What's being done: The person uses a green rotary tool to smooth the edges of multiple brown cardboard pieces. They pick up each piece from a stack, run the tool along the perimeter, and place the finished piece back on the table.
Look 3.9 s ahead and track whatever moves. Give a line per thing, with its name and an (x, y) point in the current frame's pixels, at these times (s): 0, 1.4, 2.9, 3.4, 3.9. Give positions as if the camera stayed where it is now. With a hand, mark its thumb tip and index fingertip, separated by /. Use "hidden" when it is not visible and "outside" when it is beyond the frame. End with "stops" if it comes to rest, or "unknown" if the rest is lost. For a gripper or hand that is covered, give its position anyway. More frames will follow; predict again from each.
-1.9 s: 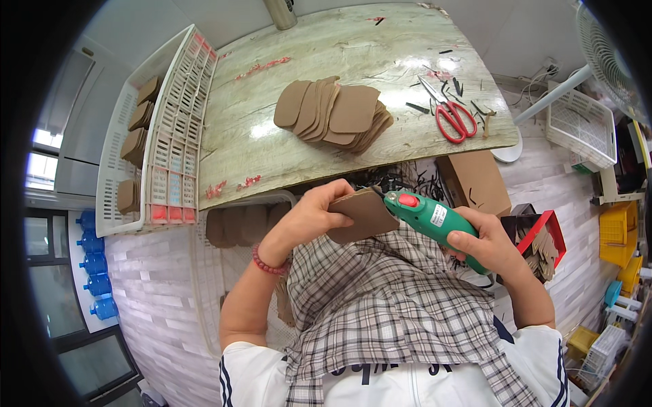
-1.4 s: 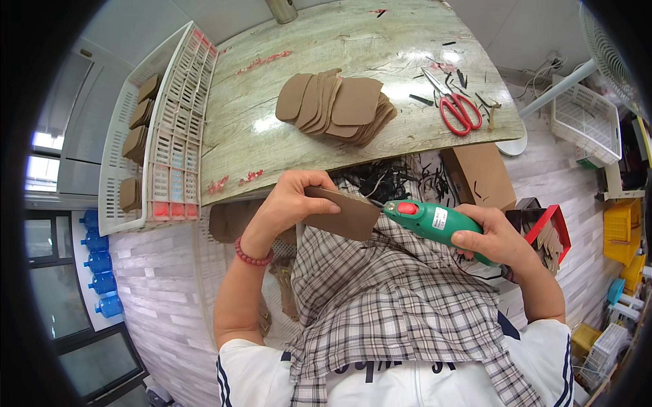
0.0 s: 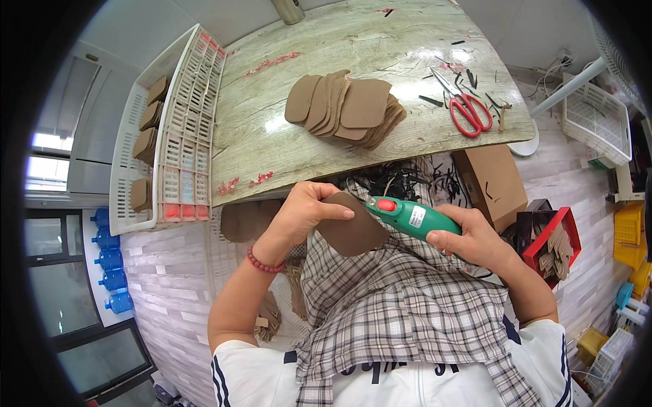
green electric trimming tool: (413, 219) (407, 191) (439, 200) (409, 210) (407, 212)
brown cardboard piece: (351, 225) (336, 196) (288, 168) (338, 198) (356, 207)
left hand: (350, 215)/(350, 205) (320, 183)/(322, 173) (285, 163)/(274, 149) (326, 179)/(327, 176) (354, 189)/(354, 184)
right hand: (428, 240)/(425, 225) (419, 211)/(419, 197) (445, 219)/(446, 208) (415, 235)/(422, 207) (414, 238)/(421, 211)

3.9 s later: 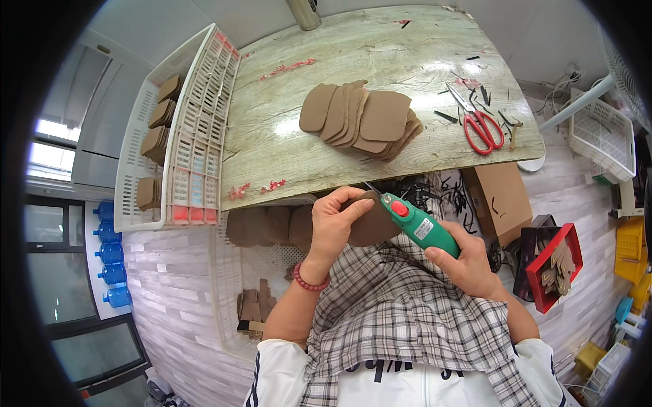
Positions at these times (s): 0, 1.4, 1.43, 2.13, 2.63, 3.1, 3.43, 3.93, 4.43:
green electric trimming tool: (421, 228) (443, 209) (444, 208) (459, 204) (464, 201) (473, 195) (482, 208) (474, 226) (472, 225)
brown cardboard piece: (371, 221) (274, 175) stops
brown cardboard piece: (317, 108) (321, 109) (323, 110) (384, 136) (401, 147) (415, 164) (408, 168) (408, 190) (404, 205)
left hand: (369, 203)/(370, 197) (324, 108)/(315, 105) (325, 111)/(318, 105) (382, 147)/(373, 130) (403, 159)/(393, 139) (416, 176)/(408, 154) (404, 181)/(401, 159) (398, 199)/(404, 180) (392, 208)/(398, 196)
right hand: (426, 254)/(434, 227) (446, 232)/(452, 215) (447, 230)/(453, 213) (461, 224)/(460, 212) (465, 222)/(466, 209) (476, 214)/(473, 206) (487, 228)/(482, 221) (481, 250)/(481, 233) (482, 246)/(476, 236)

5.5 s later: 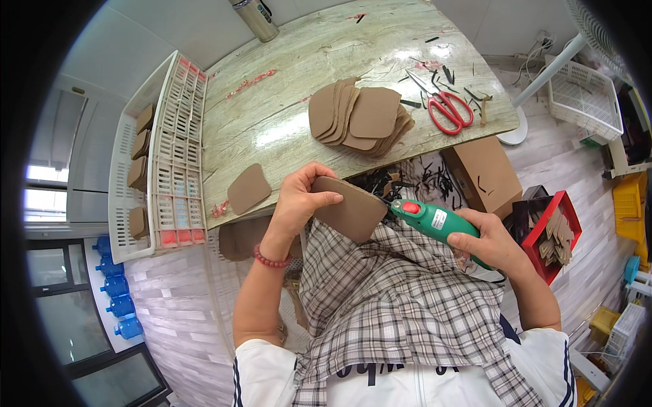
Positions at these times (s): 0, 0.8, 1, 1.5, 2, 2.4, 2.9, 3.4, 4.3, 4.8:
green electric trimming tool: (435, 221) (422, 219) (417, 216) (416, 204) (423, 207) (422, 204) (422, 204) (424, 206) (422, 198) (430, 197)
brown cardboard piece: (348, 209) (365, 219) (367, 226) (247, 184) stops
brown cardboard piece: (322, 111) (322, 111) (322, 111) (322, 111) (324, 106) (330, 107) (338, 109) (327, 110) (328, 137) (350, 141)
left hand: (340, 199)/(334, 179) (361, 213)/(362, 172) (364, 219)/(366, 159) (234, 186)/(221, 172) (329, 114)/(298, 114) (329, 116)/(319, 123) (343, 115)/(311, 119) (345, 122)/(308, 121) (329, 149)/(321, 134) (353, 154)/(345, 137)
right hand: (449, 240)/(446, 229) (437, 239)/(435, 225) (432, 234)/(429, 223) (427, 220)/(425, 217) (431, 223)/(430, 217) (430, 220)/(428, 213) (429, 220)/(428, 214) (432, 224)/(431, 215) (428, 219)/(427, 205) (435, 217)/(434, 205)

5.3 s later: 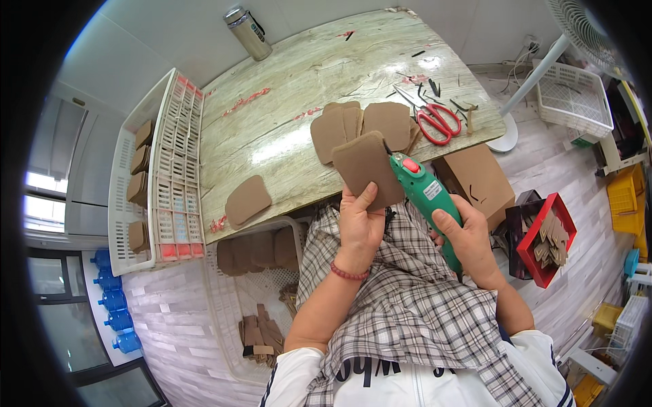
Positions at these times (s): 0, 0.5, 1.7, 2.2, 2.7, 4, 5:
green electric trimming tool: (428, 195) (439, 206) (427, 223) (427, 223) (427, 227) (420, 238) (406, 218)
brown cardboard piece: (368, 171) (362, 183) (360, 218) (355, 213) (356, 225) (355, 234) (241, 200)
left hand: (372, 184)/(363, 166) (359, 194)/(355, 171) (345, 224)/(348, 209) (343, 221)/(338, 207) (343, 228)/(342, 213) (346, 228)/(343, 212) (232, 201)/(223, 194)
right hand: (433, 212)/(431, 207) (448, 223)/(444, 218) (438, 239)/(434, 232) (438, 240)/(435, 235) (439, 246)/(434, 235) (435, 254)/(431, 243) (417, 233)/(415, 228)

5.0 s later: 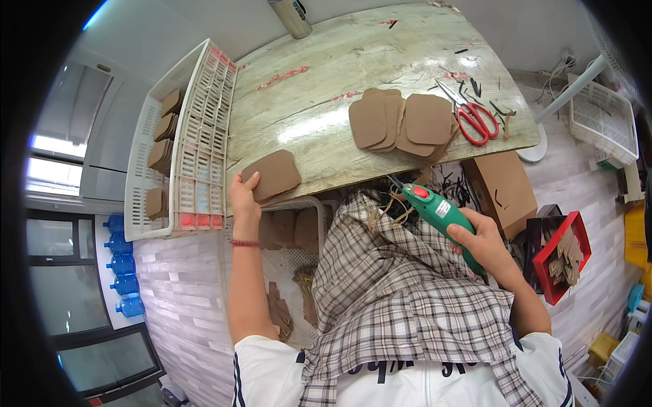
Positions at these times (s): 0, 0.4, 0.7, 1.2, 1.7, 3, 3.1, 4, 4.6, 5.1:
green electric trimming tool: (439, 213) (449, 216) (452, 219) (445, 210) (446, 201) (474, 209) (473, 215) (457, 213) (457, 227) (455, 234)
brown cardboard piece: (368, 122) (368, 122) (368, 116) (332, 121) (363, 137) (401, 177) (397, 181) (399, 205) (377, 213) (387, 222)
left hand: (260, 174)/(252, 166) (370, 135)/(337, 130) (380, 133)/(335, 114) (337, 129)/(329, 121) (361, 149)/(356, 134) (391, 184)/(394, 166) (386, 187)/(391, 168) (387, 210)/(393, 199) (369, 209)/(367, 194) (381, 219)/(383, 198)
right hand: (449, 229)/(445, 224) (456, 233)/(454, 227) (459, 237)/(457, 229) (451, 228)/(450, 219) (450, 219)/(448, 210) (483, 227)/(477, 220) (483, 234)/(478, 225) (467, 234)/(464, 227) (471, 243)/(464, 239) (469, 251)/(466, 245)

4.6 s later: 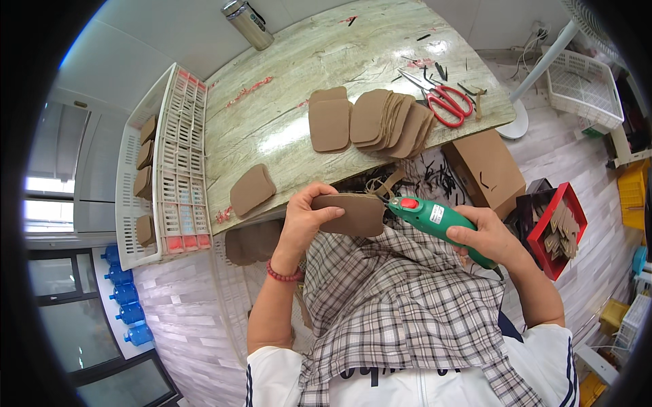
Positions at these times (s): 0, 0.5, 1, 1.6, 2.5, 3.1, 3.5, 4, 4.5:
green electric trimming tool: (433, 218) (432, 225) (419, 218) (407, 203) (420, 206) (410, 190) (413, 186) (422, 170) (443, 186)
brown cardboard piece: (349, 215) (361, 223) (370, 229) (254, 186) stops
brown cardboard piece: (329, 125) (329, 125) (329, 125) (329, 125) (313, 129) (311, 142) (335, 143) (363, 153) (360, 167)
left hand: (342, 212)/(337, 198) (355, 220)/(354, 199) (363, 226)/(362, 170) (246, 183)/(238, 171) (326, 135)/(310, 138) (320, 151)/(316, 139) (340, 154)/(337, 141) (370, 165)/(364, 148) (358, 175)/(353, 157)
right hand: (448, 233)/(443, 229) (448, 241)/(446, 235) (436, 233)/(432, 227) (420, 217)/(416, 212) (429, 215)/(428, 215) (418, 207)/(417, 204) (419, 205)/(418, 198) (428, 188)/(426, 184) (453, 203)/(450, 201)

